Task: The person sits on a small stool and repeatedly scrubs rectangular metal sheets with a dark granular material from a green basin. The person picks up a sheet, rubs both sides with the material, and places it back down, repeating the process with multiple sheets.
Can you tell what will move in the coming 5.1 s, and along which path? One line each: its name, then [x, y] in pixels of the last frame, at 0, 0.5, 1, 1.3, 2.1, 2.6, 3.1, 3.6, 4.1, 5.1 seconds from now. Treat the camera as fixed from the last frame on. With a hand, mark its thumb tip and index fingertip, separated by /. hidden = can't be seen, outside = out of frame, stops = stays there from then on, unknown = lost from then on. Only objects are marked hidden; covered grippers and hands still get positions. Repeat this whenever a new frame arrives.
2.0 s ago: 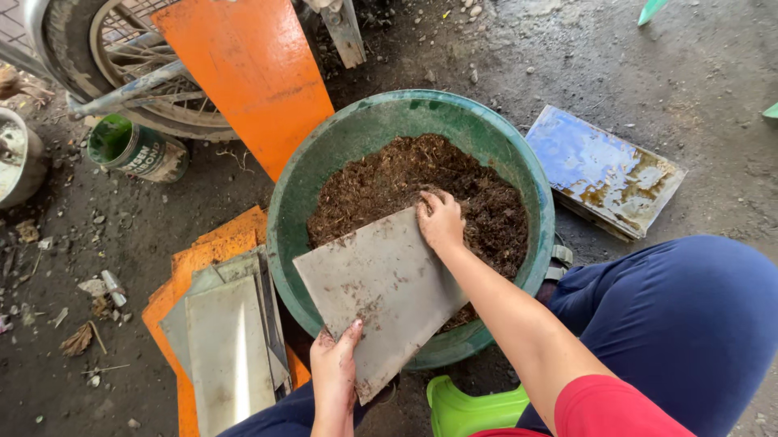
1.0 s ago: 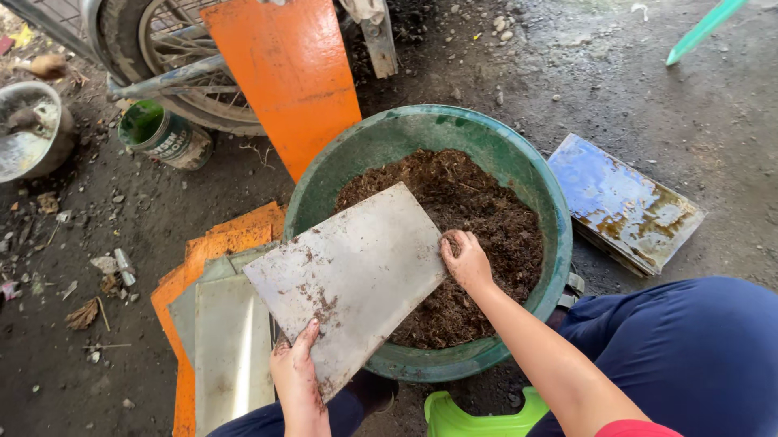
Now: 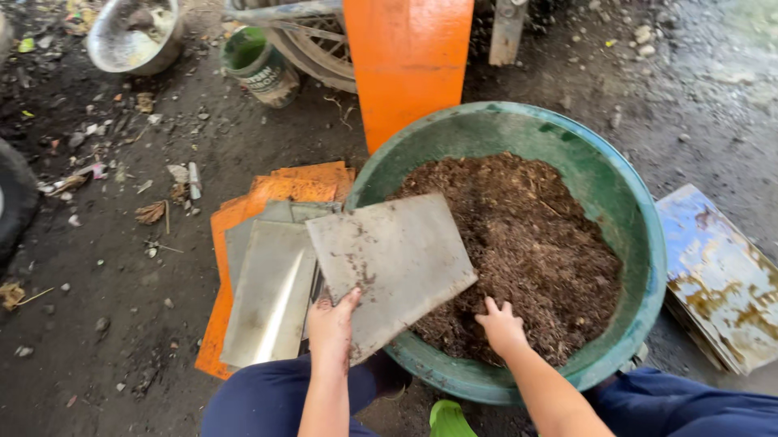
plain gray metal sheet: [391, 269] [452, 287] [457, 279] [460, 274] [478, 276] [511, 278] [500, 256] [486, 263] [493, 276] [468, 278]
left hand: [356, 292]/[352, 283] [427, 281]/[431, 278] [457, 277]/[429, 255] [469, 266]/[443, 247] [463, 251]/[471, 240] [543, 319]/[515, 267] [527, 281]/[502, 250] [497, 266]/[480, 252] [486, 262]/[477, 256] [401, 266]/[401, 250]
right hand: [490, 330]/[474, 316] [470, 283]/[479, 254] [473, 233]/[485, 238] [467, 236]/[468, 225] [478, 270]/[478, 248] [493, 235]/[484, 218] [485, 192]/[484, 192] [490, 220]/[493, 213] [485, 227]/[486, 220] [625, 163]/[604, 168]

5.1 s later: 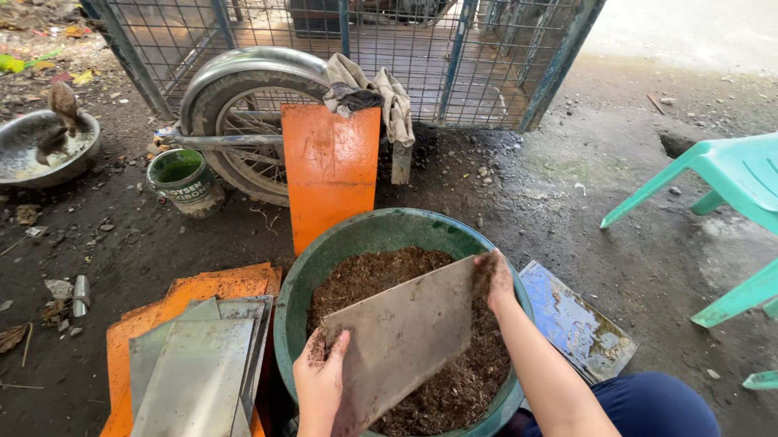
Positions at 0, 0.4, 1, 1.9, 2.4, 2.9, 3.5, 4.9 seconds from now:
plain gray metal sheet: [401, 340] [421, 314] [434, 342] [424, 341] [407, 352] [406, 357] [405, 358] [345, 354]
left hand: [343, 336]/[339, 325] [362, 341]/[359, 341] [395, 332]/[396, 328] [388, 340]/[384, 335] [365, 348]/[363, 346] [367, 360]/[368, 345] [355, 364]/[350, 351] [285, 363]/[284, 362]
right hand: [492, 246]/[481, 251] [474, 219]/[472, 228] [377, 320]/[390, 317] [435, 271]/[442, 275] [438, 300]/[437, 301] [478, 330]/[477, 325] [377, 345]/[375, 329] [426, 414]/[430, 389]

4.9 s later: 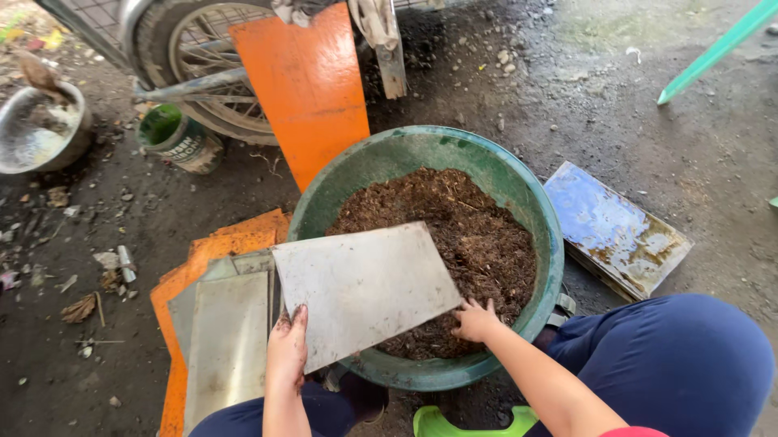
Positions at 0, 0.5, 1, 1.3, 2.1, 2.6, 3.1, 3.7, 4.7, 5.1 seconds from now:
plain gray metal sheet: [362, 291] [345, 255] [402, 293] [408, 288] [396, 261] [354, 262] [365, 295] [358, 279] [365, 285] [356, 292]
left hand: [303, 309]/[306, 306] [319, 286]/[311, 276] [410, 347]/[414, 318] [412, 332]/[413, 325] [411, 298]/[396, 285] [336, 274]/[319, 259] [335, 289]/[327, 269] [328, 273]/[330, 265] [326, 274]/[324, 261] [318, 282]/[315, 267]
right hand: [455, 331]/[457, 308] [465, 297]/[458, 292] [443, 334]/[455, 319] [441, 316]/[444, 310] [442, 299]/[433, 298] [447, 296]/[446, 290] [428, 305]/[419, 274] [368, 301]/[378, 287] [342, 271]/[338, 254] [389, 280]/[392, 265]

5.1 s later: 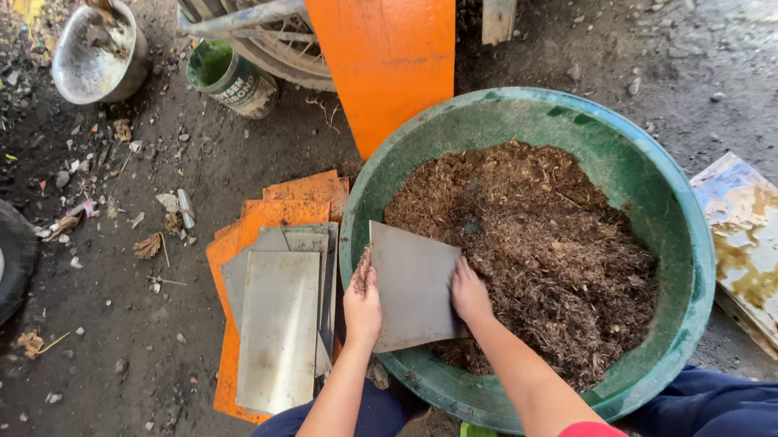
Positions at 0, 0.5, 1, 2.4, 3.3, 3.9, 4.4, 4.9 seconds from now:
plain gray metal sheet: [415, 286] [417, 283] [423, 282] [394, 298] [392, 284] [356, 291] [182, 255] [294, 296]
left hand: [374, 270]/[371, 251] [370, 265]/[372, 254] [377, 260]/[381, 247] [360, 342]/[357, 317] [355, 317]/[345, 292] [294, 349]/[265, 301] [139, 341]/[135, 323] [239, 344]/[222, 352]
right hand: [451, 268]/[455, 249] [479, 359]/[479, 328] [400, 230]/[402, 215] [510, 217]/[525, 195] [502, 246]/[495, 231] [491, 253]/[501, 237] [510, 296]/[518, 276] [532, 308]/[536, 289]

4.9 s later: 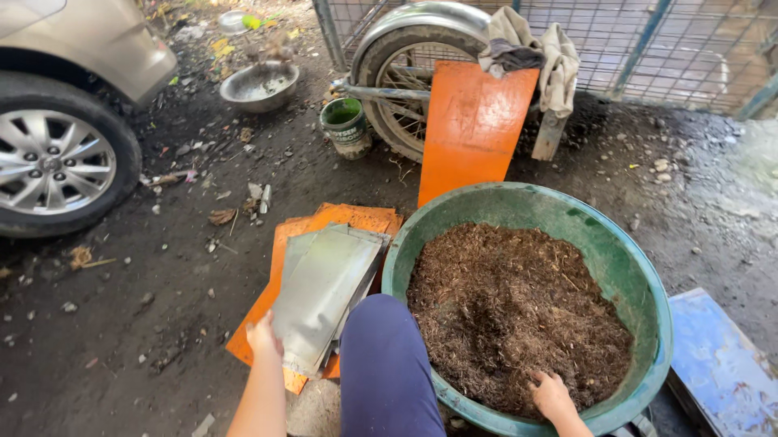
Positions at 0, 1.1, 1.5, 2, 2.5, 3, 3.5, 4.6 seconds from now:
metal sheet with brown grease stains: [720, 364] [720, 364] [713, 378] [715, 383] [776, 356] [657, 251] [454, 272] [413, 250]
left hand: [271, 303]/[249, 309] [430, 278]/[438, 255] [406, 292]/[412, 271] [398, 294]/[406, 271] [424, 291]/[433, 267] [461, 242]/[458, 233] [410, 247]/[408, 257] [393, 244]/[384, 252]
right hand: [521, 376]/[528, 362] [751, 414]/[752, 416] outside outside outside [761, 341]/[756, 335] [525, 325]/[515, 327] [484, 387]/[481, 347]

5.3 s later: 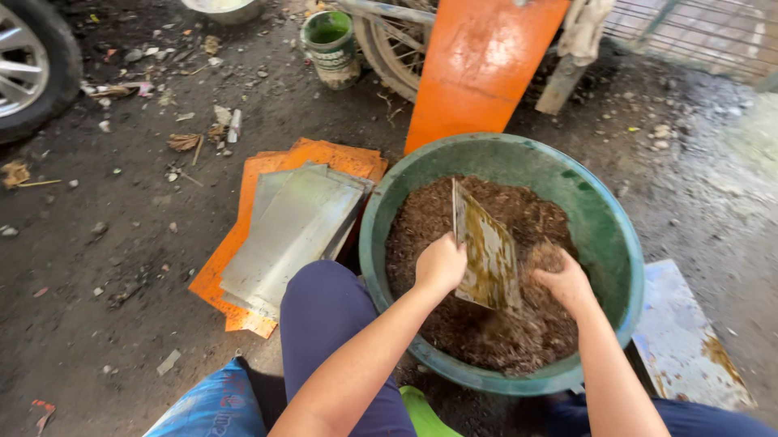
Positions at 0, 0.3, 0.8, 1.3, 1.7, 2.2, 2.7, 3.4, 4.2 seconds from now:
metal sheet with brown grease stains: [485, 249] [492, 287] [459, 290] [471, 281] [463, 281] [471, 286] [484, 284] [472, 278] [497, 279]
left hand: [463, 243]/[457, 244] [464, 275]/[451, 259] [445, 276]/[420, 264] [438, 264]/[421, 254] [445, 264]/[427, 251] [458, 291]/[432, 257] [468, 294]/[446, 256] [442, 289]/[435, 265] [477, 318]/[482, 283]
right hand: [531, 274]/[552, 250] [496, 275]/[515, 255] [503, 298]/[516, 297] [461, 290]/[483, 282] [489, 293]/[502, 303] [509, 271]/[512, 274] [465, 236]/[470, 227] [497, 272]/[500, 275] [493, 214]/[503, 208]

